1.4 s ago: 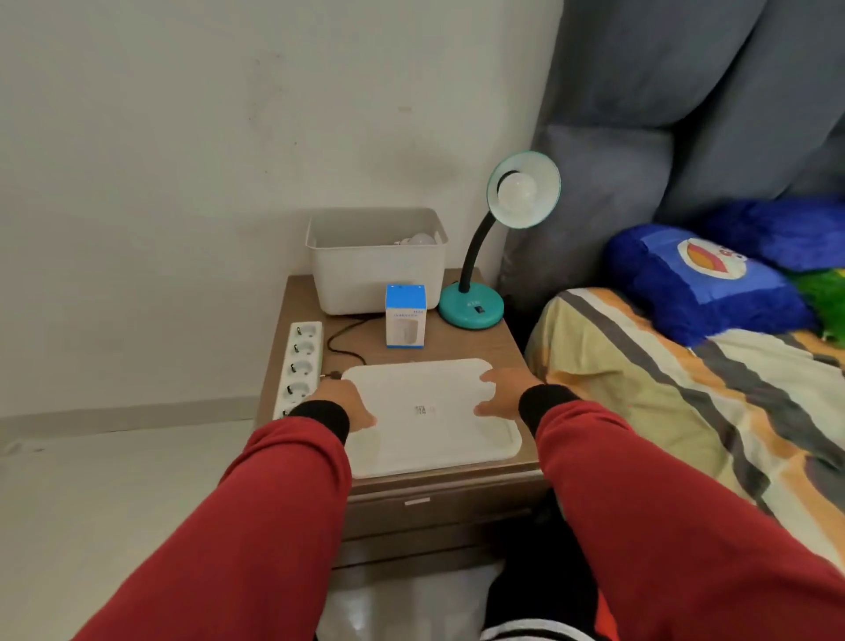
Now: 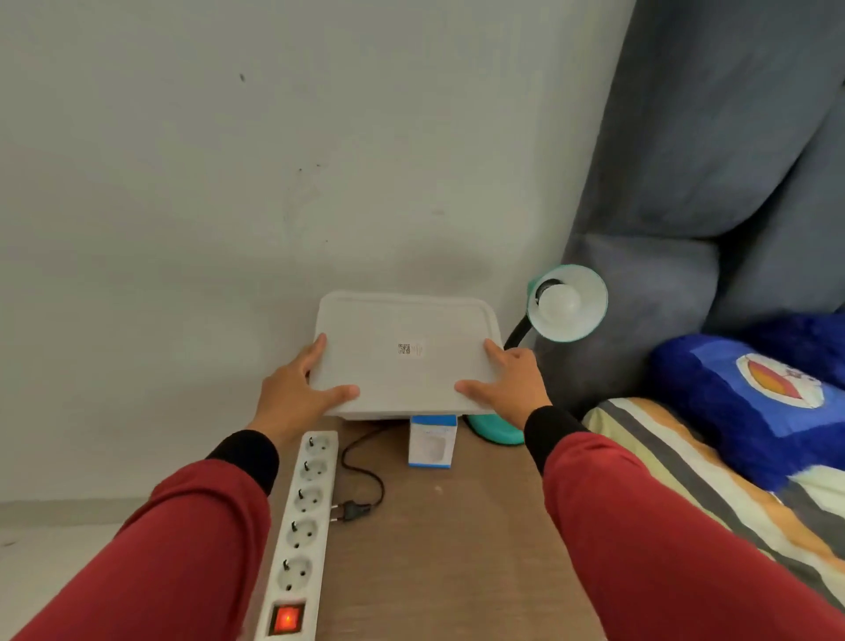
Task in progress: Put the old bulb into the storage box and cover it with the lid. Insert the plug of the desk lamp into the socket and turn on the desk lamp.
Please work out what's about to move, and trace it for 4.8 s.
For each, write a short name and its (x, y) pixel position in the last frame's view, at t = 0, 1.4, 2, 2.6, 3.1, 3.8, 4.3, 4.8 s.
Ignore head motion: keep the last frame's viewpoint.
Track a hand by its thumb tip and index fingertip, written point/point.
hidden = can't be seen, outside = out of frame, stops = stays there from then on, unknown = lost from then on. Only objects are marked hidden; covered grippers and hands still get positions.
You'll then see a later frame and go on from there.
white plastic box lid: (408, 353) (400, 326) stops
black lamp plug with cord: (353, 510) (353, 510) (353, 510) (353, 510) (353, 510) (353, 510) (353, 504) (332, 469)
left hand: (360, 387)/(322, 332) (363, 331)/(338, 312) (362, 333)/(333, 315) (345, 333)/(319, 331) (295, 393)/(271, 382) (279, 507)/(253, 505) (292, 522)/(286, 503) (292, 523)/(289, 500)
right hand: (456, 381)/(491, 343) (452, 336)/(459, 327) (460, 337)/(464, 328) (456, 335)/(471, 316) (433, 373)/(444, 372) (370, 494)/(375, 485) (364, 494)/(359, 491) (343, 468)/(342, 464)

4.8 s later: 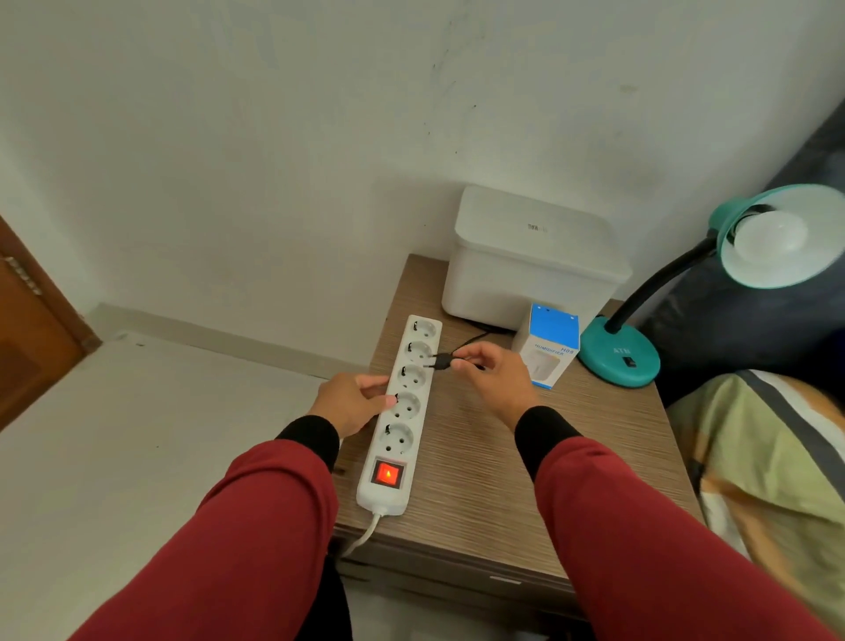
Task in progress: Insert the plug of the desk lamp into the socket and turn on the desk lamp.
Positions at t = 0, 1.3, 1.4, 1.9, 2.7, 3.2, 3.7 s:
black lamp plug with cord: (442, 359) (407, 375) (408, 379) (410, 377) hidden hidden hidden
left hand: (397, 399)/(393, 377) (396, 398)/(395, 374) (396, 398)/(395, 374) (397, 395)/(381, 387) (597, 295)/(566, 272) (652, 347)/(639, 326) (627, 366)/(613, 335)
right hand: (454, 362)/(452, 357) (392, 366)/(394, 365) (398, 365)/(401, 364) (421, 371)/(434, 329) (690, 324)/(696, 313) (679, 355)/(676, 335) (638, 370)/(628, 363)

